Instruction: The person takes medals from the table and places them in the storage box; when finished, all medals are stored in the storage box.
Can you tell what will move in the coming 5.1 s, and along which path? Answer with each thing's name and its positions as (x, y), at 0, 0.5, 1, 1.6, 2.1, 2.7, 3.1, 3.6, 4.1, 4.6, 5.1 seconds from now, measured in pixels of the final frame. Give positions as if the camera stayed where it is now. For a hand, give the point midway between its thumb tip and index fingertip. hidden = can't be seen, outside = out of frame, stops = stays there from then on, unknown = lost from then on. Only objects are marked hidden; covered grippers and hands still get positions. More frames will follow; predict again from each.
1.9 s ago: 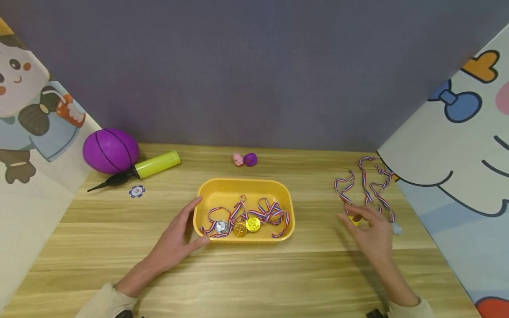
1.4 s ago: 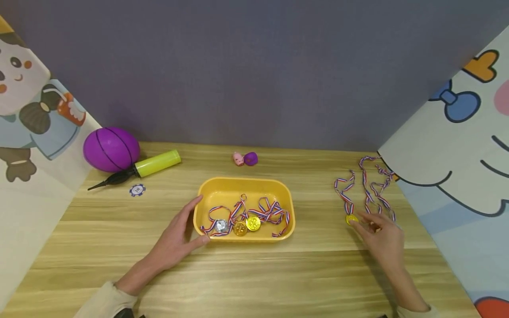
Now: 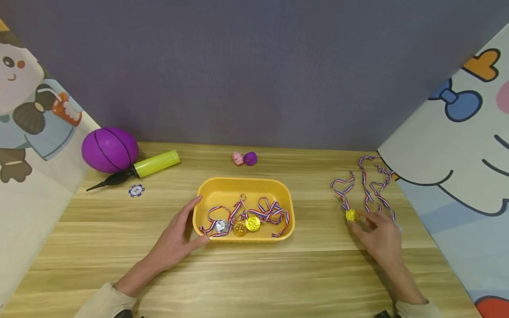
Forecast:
gold medal with striped ribbon: (352, 216) (352, 200) (352, 183) (343, 168) (335, 163) (319, 164) (285, 183) (274, 201) (277, 210) (276, 216) (275, 229)
right hand: (358, 220) (359, 205) (357, 186) (351, 171) (342, 166) (324, 166) (288, 185) (276, 204) (279, 213) (280, 216) (283, 213)

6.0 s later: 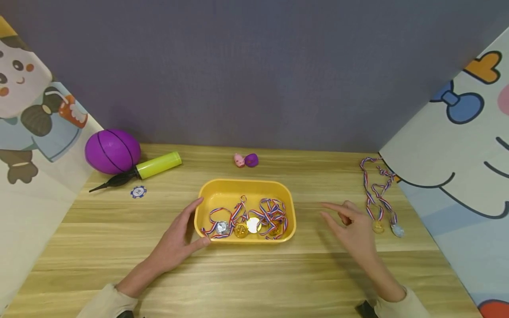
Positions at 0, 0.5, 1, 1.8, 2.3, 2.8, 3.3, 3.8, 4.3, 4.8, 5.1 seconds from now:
bronze medal with striped ribbon: (378, 227) (378, 227) (378, 227) (379, 226) (378, 225) (378, 219) (377, 211) (363, 204) (360, 189) (348, 178) (343, 173)
right hand: (326, 212) (353, 216) (376, 220) (385, 229) (387, 229) (386, 225) (382, 214) (370, 209) (367, 192) (354, 181) (349, 176)

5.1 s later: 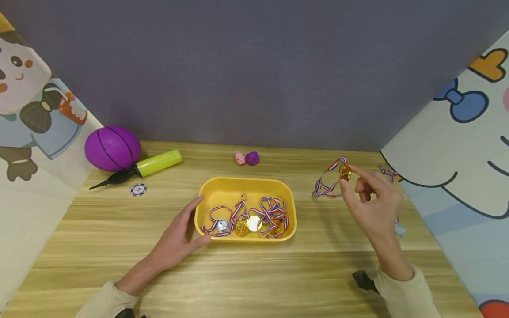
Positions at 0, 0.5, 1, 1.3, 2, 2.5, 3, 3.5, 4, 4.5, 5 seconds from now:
bronze medal with striped ribbon: (345, 172) (353, 156) (354, 156) (354, 154) (332, 144) (304, 130) (274, 121) (247, 150) (245, 185) (256, 202) (266, 210)
right hand: (351, 176) (358, 159) (357, 156) (356, 153) (336, 144) (308, 131) (278, 121) (251, 151) (247, 188) (258, 205) (267, 212)

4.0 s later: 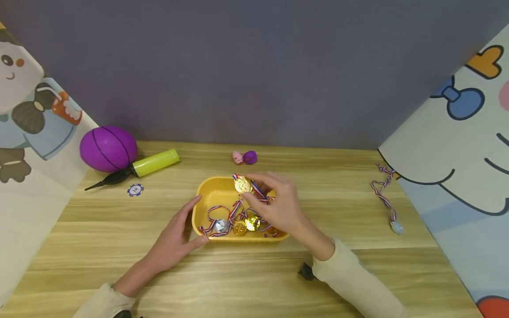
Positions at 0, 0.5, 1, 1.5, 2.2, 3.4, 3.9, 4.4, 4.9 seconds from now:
bronze medal with striped ribbon: (243, 185) (254, 202) (264, 209) (265, 214) stops
right hand: (245, 188) (256, 204) (265, 212) (267, 219) (279, 204) (360, 212) (386, 216) (393, 220) (401, 226)

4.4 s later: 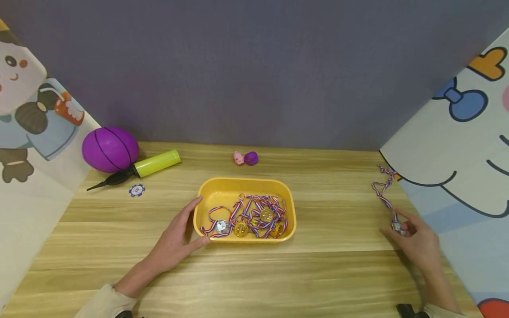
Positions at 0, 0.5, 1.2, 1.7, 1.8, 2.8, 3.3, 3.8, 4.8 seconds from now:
silver medal with striped ribbon: (398, 228) (399, 229) (389, 217) (383, 213) (382, 213) (369, 195) (366, 191) (349, 187) (331, 173)
right hand: (394, 221) (402, 228) (393, 222) (388, 216) (385, 215) (376, 194) (369, 189) (351, 188) (332, 174)

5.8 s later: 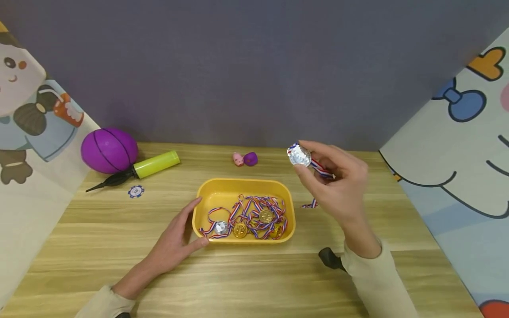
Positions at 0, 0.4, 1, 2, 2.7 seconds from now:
silver medal with striped ribbon: (299, 155) (257, 167) (236, 187) (238, 212) (237, 215)
right hand: (301, 155) (260, 166) (235, 190) (235, 217) (238, 213)

